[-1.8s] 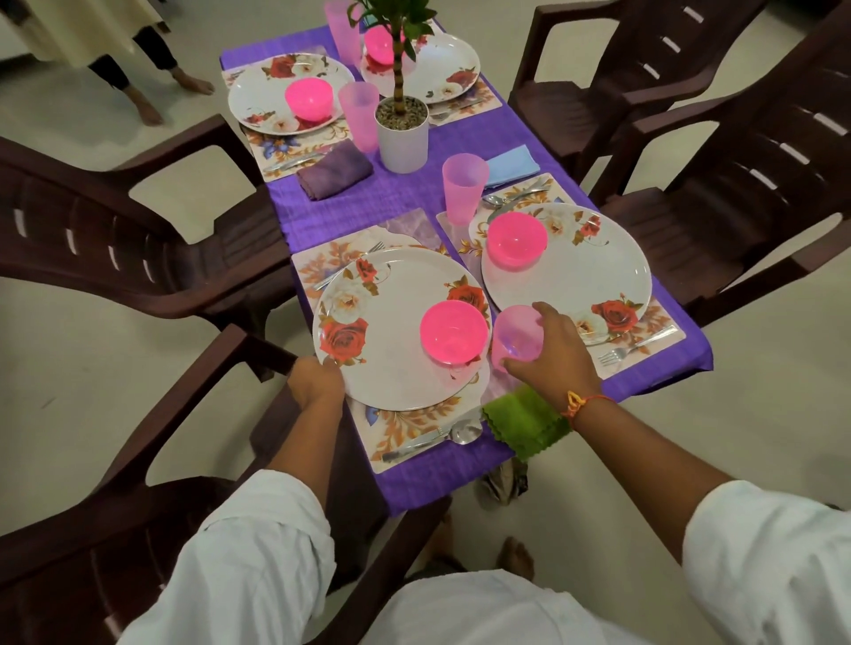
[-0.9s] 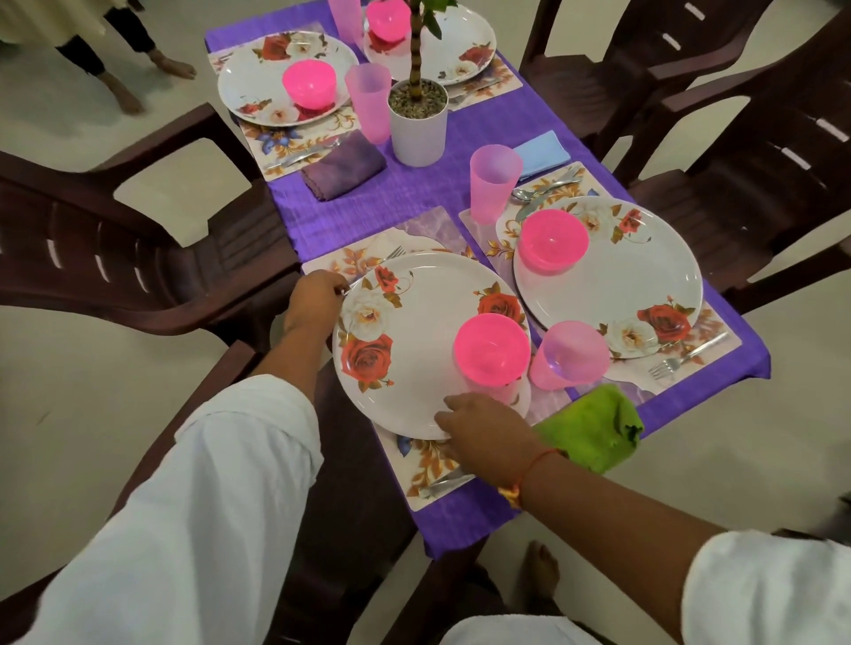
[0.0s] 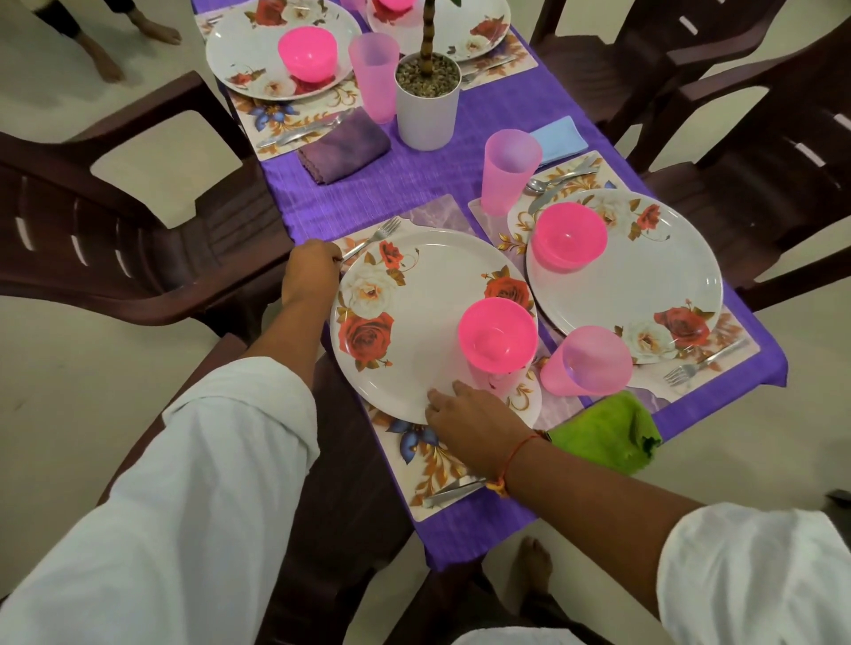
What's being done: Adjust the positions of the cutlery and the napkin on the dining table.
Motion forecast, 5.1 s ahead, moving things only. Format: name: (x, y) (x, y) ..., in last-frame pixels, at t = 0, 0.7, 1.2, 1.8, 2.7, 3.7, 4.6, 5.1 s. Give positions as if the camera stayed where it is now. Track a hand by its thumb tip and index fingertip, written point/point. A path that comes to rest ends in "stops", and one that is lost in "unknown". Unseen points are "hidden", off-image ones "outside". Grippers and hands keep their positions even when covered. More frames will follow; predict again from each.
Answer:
pink plastic tumbler: (585, 363) (576, 361) (563, 357) (575, 362) stops
steel table knife: (452, 489) (452, 489) (452, 489) (452, 489) (503, 482) (483, 447) (457, 444) (457, 444)
steel spoon: (459, 495) (459, 495) (459, 495) (519, 487) (508, 480) (495, 482) (477, 477) (477, 477)
green cloth napkin: (608, 434) (608, 434) (608, 434) (608, 434) (608, 434) (608, 434) (594, 443) (575, 438)
left hand: (332, 260)/(336, 259) (346, 290)/(336, 277) (339, 289)/(327, 279) (490, 513)/(475, 477) (469, 477)/(461, 479) (447, 467)/(445, 464) (586, 480)/(554, 468) (546, 449)/(535, 457)
right hand: (433, 430)/(427, 409) (553, 390)/(582, 316) (537, 393)/(559, 322) (544, 487)/(559, 488) (536, 462)/(537, 467) (541, 453)/(531, 454) (611, 431)/(636, 409) (602, 416)/(603, 416)

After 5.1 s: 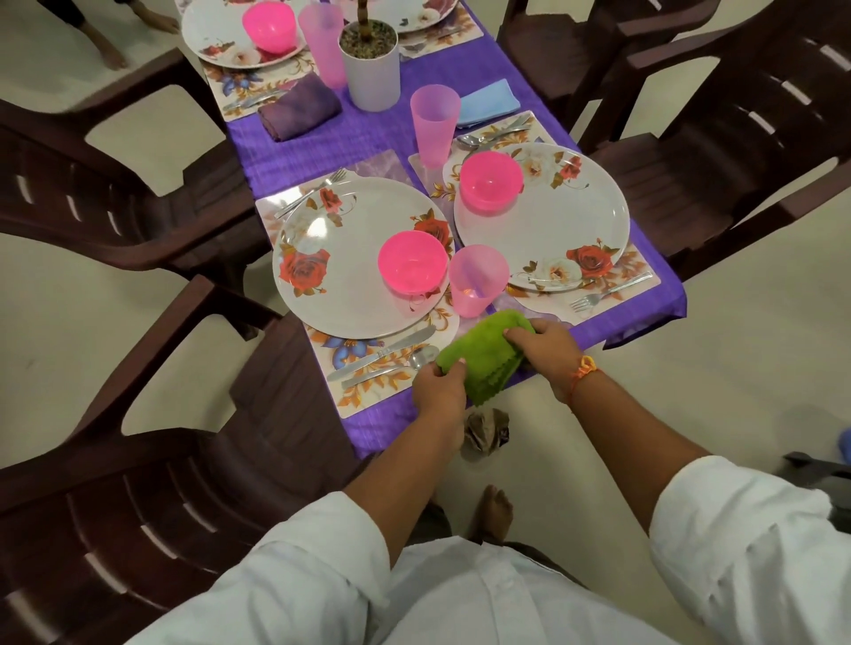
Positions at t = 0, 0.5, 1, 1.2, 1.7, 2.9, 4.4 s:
crumpled brown paper: (484, 431) (484, 431) (484, 431) (484, 431) (484, 431) (484, 431) (501, 427)
left hand: (455, 358)/(450, 369) (463, 372)/(449, 355) (506, 415)/(509, 384) (528, 453)/(529, 434) (547, 438)/(529, 416) (481, 303)/(445, 254) (510, 451)/(492, 429)
right hand: (503, 330)/(507, 332) (501, 335)/(517, 322) (540, 359)/(556, 344) (563, 419)/(577, 410) (582, 430)/(589, 413) (499, 302)/(492, 258) (523, 441)/(530, 434)

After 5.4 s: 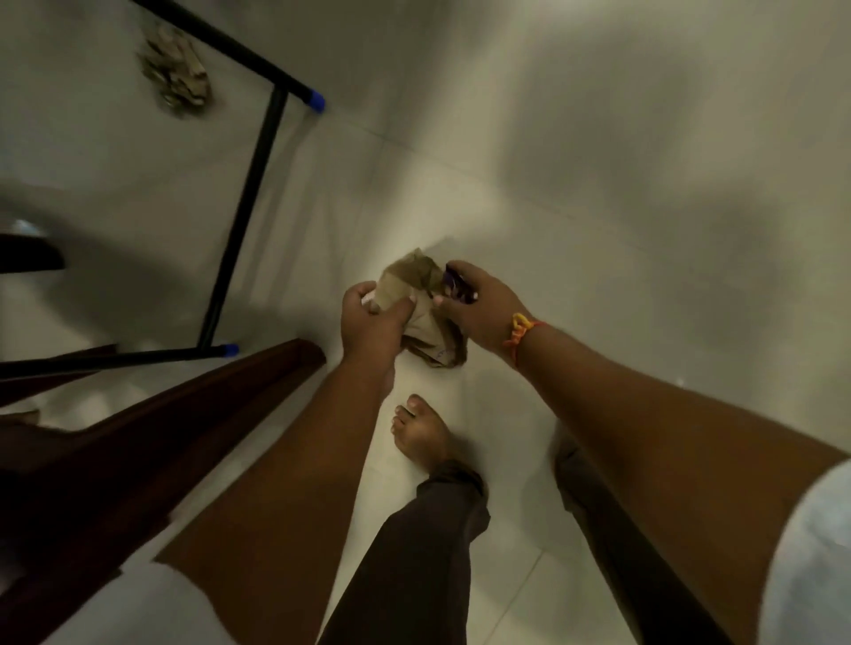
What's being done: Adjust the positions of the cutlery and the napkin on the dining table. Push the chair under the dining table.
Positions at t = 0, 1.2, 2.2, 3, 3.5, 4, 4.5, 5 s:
crumpled brown paper: (424, 307) hidden hidden outside outside outside outside hidden

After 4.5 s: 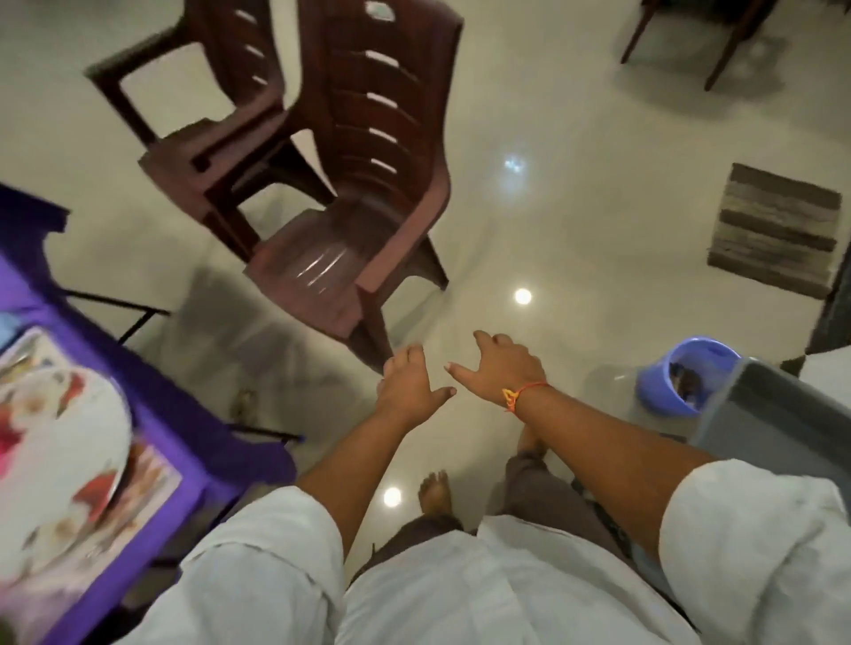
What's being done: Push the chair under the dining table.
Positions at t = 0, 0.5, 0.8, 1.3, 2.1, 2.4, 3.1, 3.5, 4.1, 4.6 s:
left hand: (453, 387)/(415, 344) (330, 529)/(263, 509) outside outside outside outside outside outside outside outside
right hand: (446, 365)/(477, 337) (303, 526)/(323, 454) outside/(287, 560) outside outside outside outside outside outside outside

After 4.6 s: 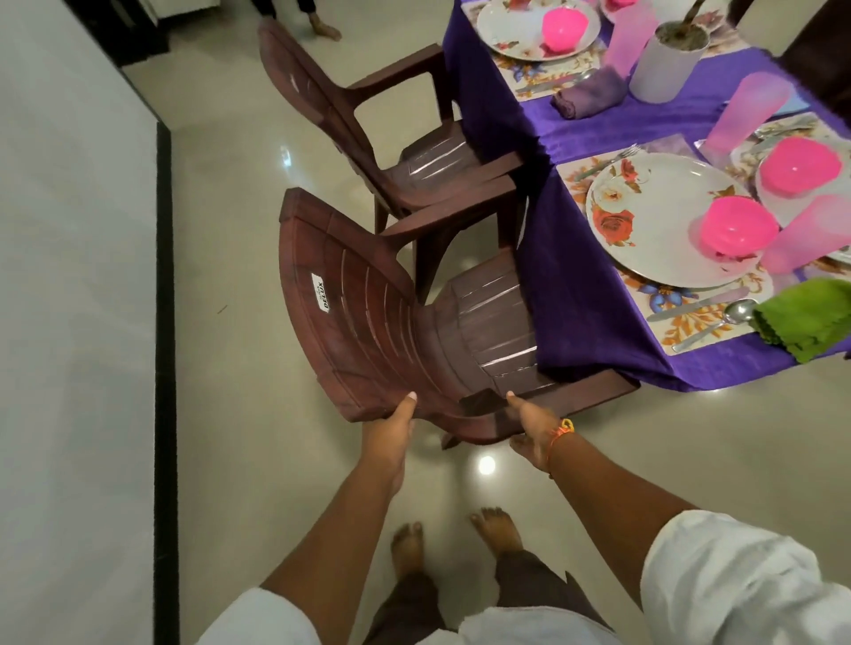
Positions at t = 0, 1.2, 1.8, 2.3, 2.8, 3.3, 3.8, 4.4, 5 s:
left hand: (416, 395)/(401, 387) (595, 564)/(590, 476) (705, 590)/(675, 502) (513, 486)/(495, 411) (285, 286)/(265, 228) (284, 130)/(276, 109) (277, 44)/(252, 20) (293, 42)/(291, 44) (310, 53)/(318, 61)
right hand: (504, 392)/(510, 412) (623, 546)/(666, 504) (765, 609)/(799, 558) (543, 492)/(579, 444) (297, 286)/(347, 278) (318, 133)/(348, 153) (346, 111)/(360, 141) (334, 113)/(337, 130) (324, 107)/(334, 131)

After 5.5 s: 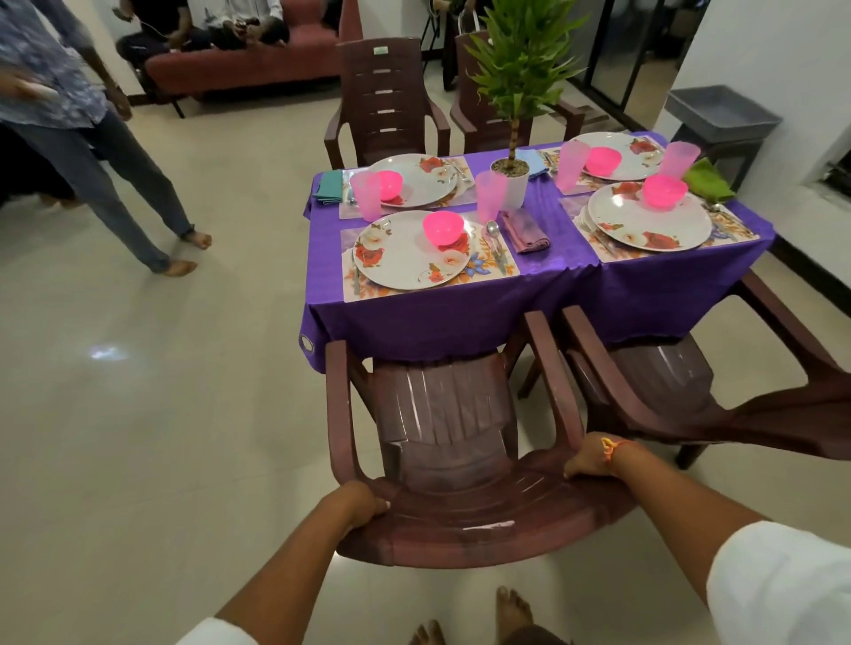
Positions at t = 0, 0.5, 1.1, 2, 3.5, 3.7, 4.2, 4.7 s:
brown plastic armchair: (455, 459) (453, 454) (441, 436) stops
left hand: (387, 501)/(366, 502) (401, 493)/(376, 498) (539, 465)/(507, 429) outside/(821, 492) outside outside outside/(847, 225) outside/(823, 172)
right hand: (565, 476)/(584, 471) (559, 461)/(581, 458) (594, 450)/(619, 431) outside outside outside outside outside/(830, 150)

